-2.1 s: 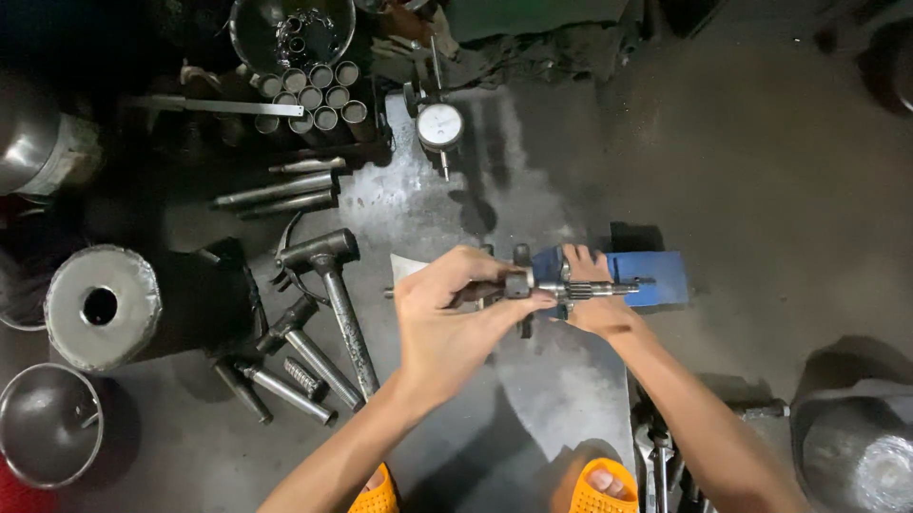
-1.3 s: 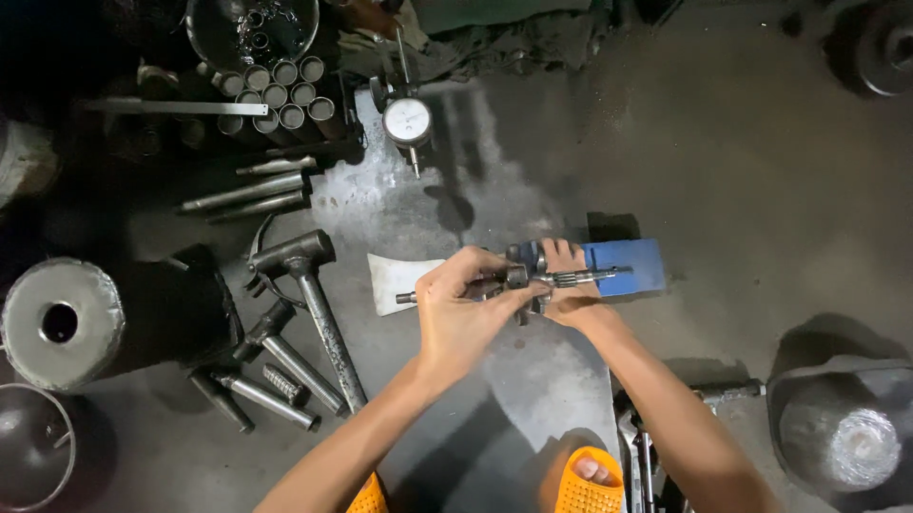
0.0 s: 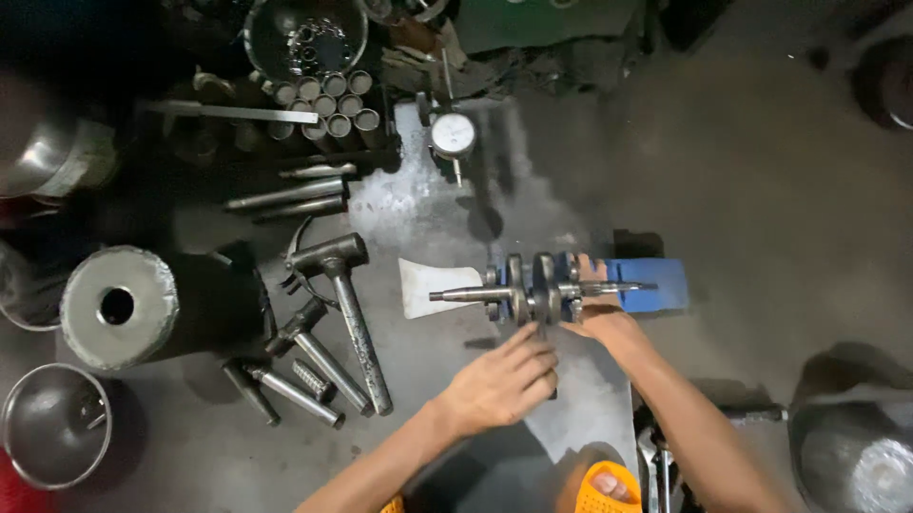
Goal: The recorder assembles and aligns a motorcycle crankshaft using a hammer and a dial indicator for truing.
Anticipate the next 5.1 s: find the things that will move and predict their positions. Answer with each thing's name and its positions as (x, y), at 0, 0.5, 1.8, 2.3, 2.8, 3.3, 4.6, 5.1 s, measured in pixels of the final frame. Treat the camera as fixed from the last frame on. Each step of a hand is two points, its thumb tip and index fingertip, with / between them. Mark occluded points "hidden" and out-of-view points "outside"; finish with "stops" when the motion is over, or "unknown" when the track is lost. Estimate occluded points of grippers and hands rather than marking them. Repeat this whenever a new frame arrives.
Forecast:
left hand: (548, 381)/(551, 371) (468, 319)/(468, 291) (465, 305)/(467, 292) (464, 317)/(441, 281) (505, 331)/(499, 317) (507, 331)/(500, 330) (505, 330)/(495, 312) (501, 331)/(491, 314)
right hand: (559, 317)/(558, 271) (562, 335)/(564, 275) (545, 321)/(562, 272) (593, 273)/(592, 266) (593, 289)/(596, 306) (597, 296)/(595, 285) (602, 297)/(599, 288) (586, 314)/(589, 282)

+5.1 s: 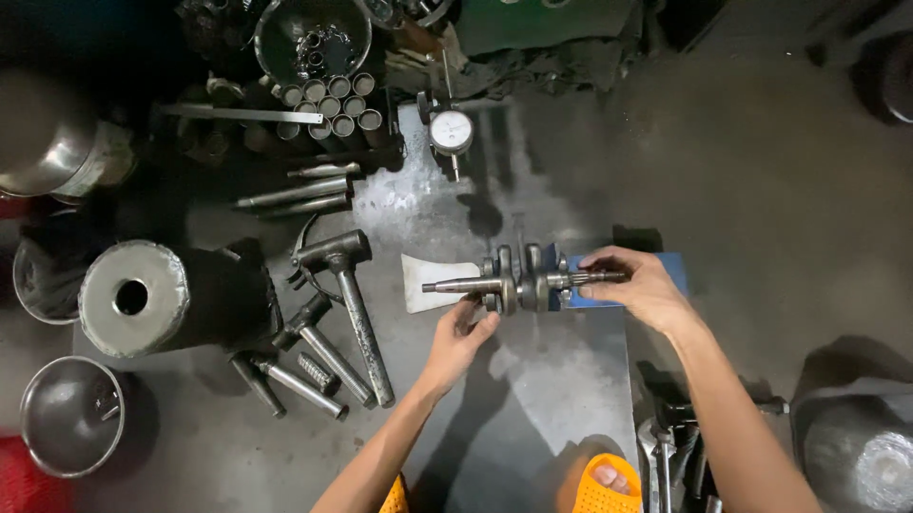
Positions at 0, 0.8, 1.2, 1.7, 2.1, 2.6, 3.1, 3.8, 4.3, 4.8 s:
steel motorcycle crankshaft: (521, 281) (510, 284) (514, 285) (511, 282) (510, 281) (516, 285) (516, 287) (554, 300) (568, 314) (559, 303)
left hand: (499, 315)/(490, 301) (465, 291)/(465, 284) (466, 292)/(466, 285) (466, 290)/(467, 283) (464, 289)/(464, 283) (468, 293)/(468, 285) (468, 292)/(469, 285) (423, 237)/(433, 235) (432, 152)/(450, 148) (445, 158)/(433, 158)
right hand: (582, 297)/(585, 265) (545, 319)/(542, 269) (545, 316)/(546, 268) (577, 294)/(586, 253) (579, 312)/(580, 312) (579, 277)/(580, 283) (660, 285)/(666, 283) (625, 294)/(649, 306) (666, 310)/(671, 316) (683, 270)/(657, 288)

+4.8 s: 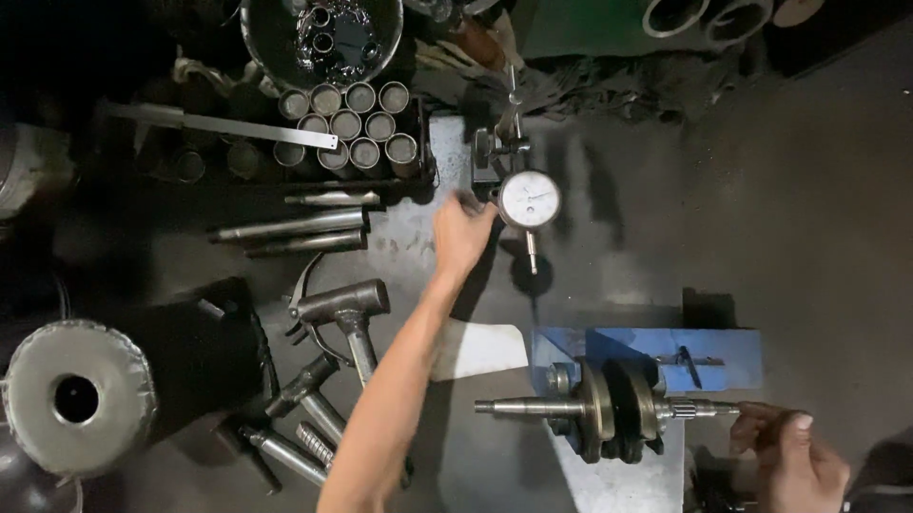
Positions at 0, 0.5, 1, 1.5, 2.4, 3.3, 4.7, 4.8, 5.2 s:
dial indicator on magnetic stand: (529, 200) (527, 200) (529, 319) (525, 318) (520, 314) (523, 336) stops
left hand: (491, 205)/(475, 202) (499, 195)/(467, 133) (487, 272)/(486, 215) (486, 298)/(477, 286) (480, 311)/(490, 297) (530, 285)/(530, 298) (503, 291)/(483, 229) (496, 292)/(487, 231) (491, 289)/(489, 233)
right hand: (797, 415)/(750, 419) (802, 424)/(757, 425) (795, 420)/(747, 422) (790, 420)/(745, 420) (768, 407)/(740, 396) (695, 414)/(692, 420) (693, 424)/(683, 418) (688, 431)/(681, 418) (696, 419)/(694, 402)

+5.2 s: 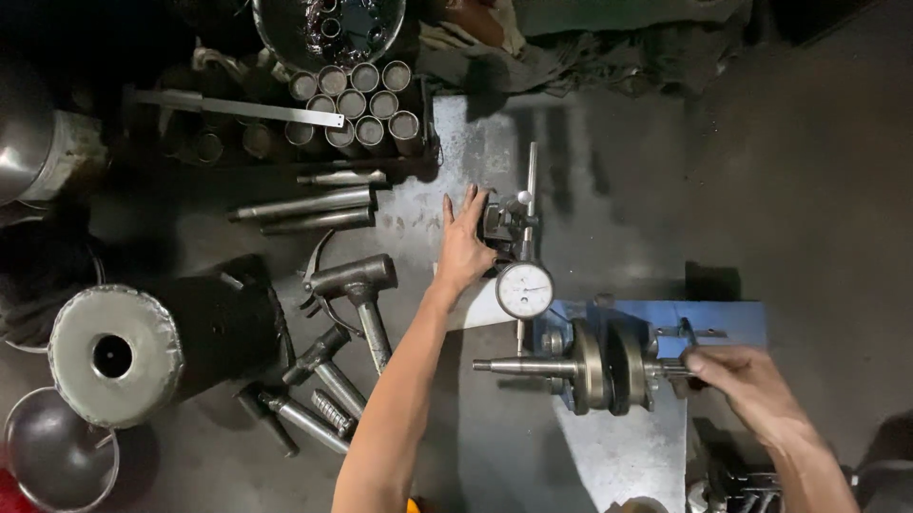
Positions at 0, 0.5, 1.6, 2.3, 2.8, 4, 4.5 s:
steel motorcycle crankshaft: (606, 366) (606, 366) (611, 348) (630, 422) (686, 360) outside (600, 369)
dial indicator on magnetic stand: (524, 289) (523, 287) (520, 322) stops
left hand: (492, 248)/(489, 192) (486, 248)/(488, 189) (505, 344)/(496, 302) (582, 412)/(626, 420) outside/(911, 478) outside (505, 418)/(503, 394)
right hand: (693, 367)/(693, 354) (692, 370)/(689, 354) (688, 357)/(686, 371) (698, 458)/(659, 429) (832, 440)/(773, 398) outside (693, 452)/(690, 418)

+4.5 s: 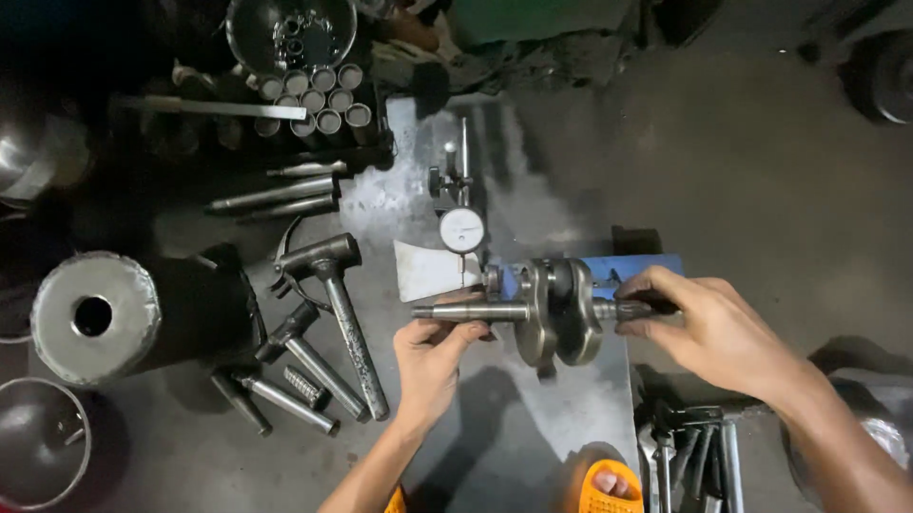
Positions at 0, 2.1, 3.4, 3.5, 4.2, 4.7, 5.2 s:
steel motorcycle crankshaft: (558, 311) (509, 285) (568, 350) (567, 351) (566, 356) (573, 355) (565, 352)
left hand: (477, 330)/(474, 309) (461, 350)/(459, 344) (531, 360)/(522, 329) (530, 361)/(521, 331) (531, 360)/(521, 330) (462, 368)/(455, 353) (448, 350)/(446, 335)
right hand: (630, 328)/(625, 305) (820, 431)/(823, 429) (629, 359)/(622, 334) (629, 356)/(622, 330) (628, 343)/(625, 344) (631, 337)/(630, 353) (626, 341)/(633, 361)

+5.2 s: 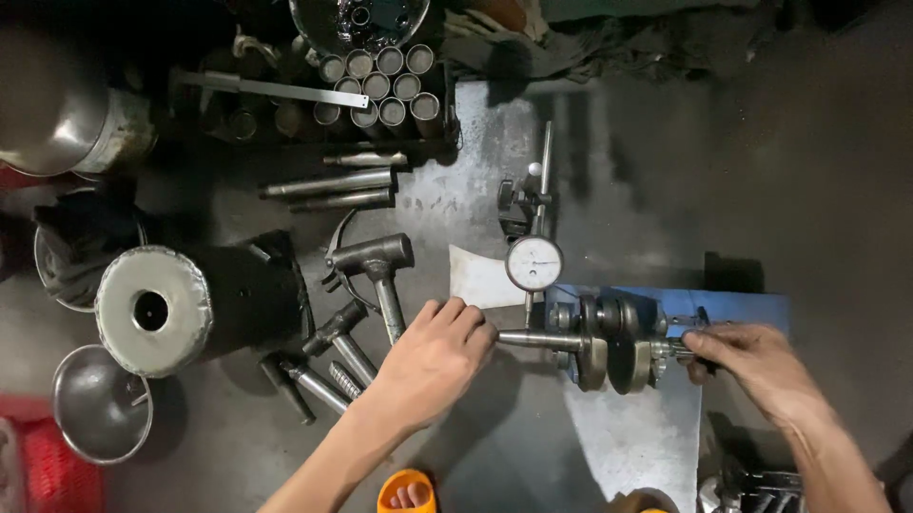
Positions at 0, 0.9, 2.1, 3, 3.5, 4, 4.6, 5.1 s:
left hand: (485, 347)/(485, 330) (492, 338)/(487, 332) (487, 308)/(492, 288) (502, 215)/(498, 161) stops
right hand: (689, 344)/(691, 366) (682, 345)/(679, 357) (690, 347)/(688, 344) (686, 343)/(684, 337) (693, 335)/(690, 324) (694, 338)/(675, 322) (696, 345)/(690, 327) (699, 343)/(682, 327)

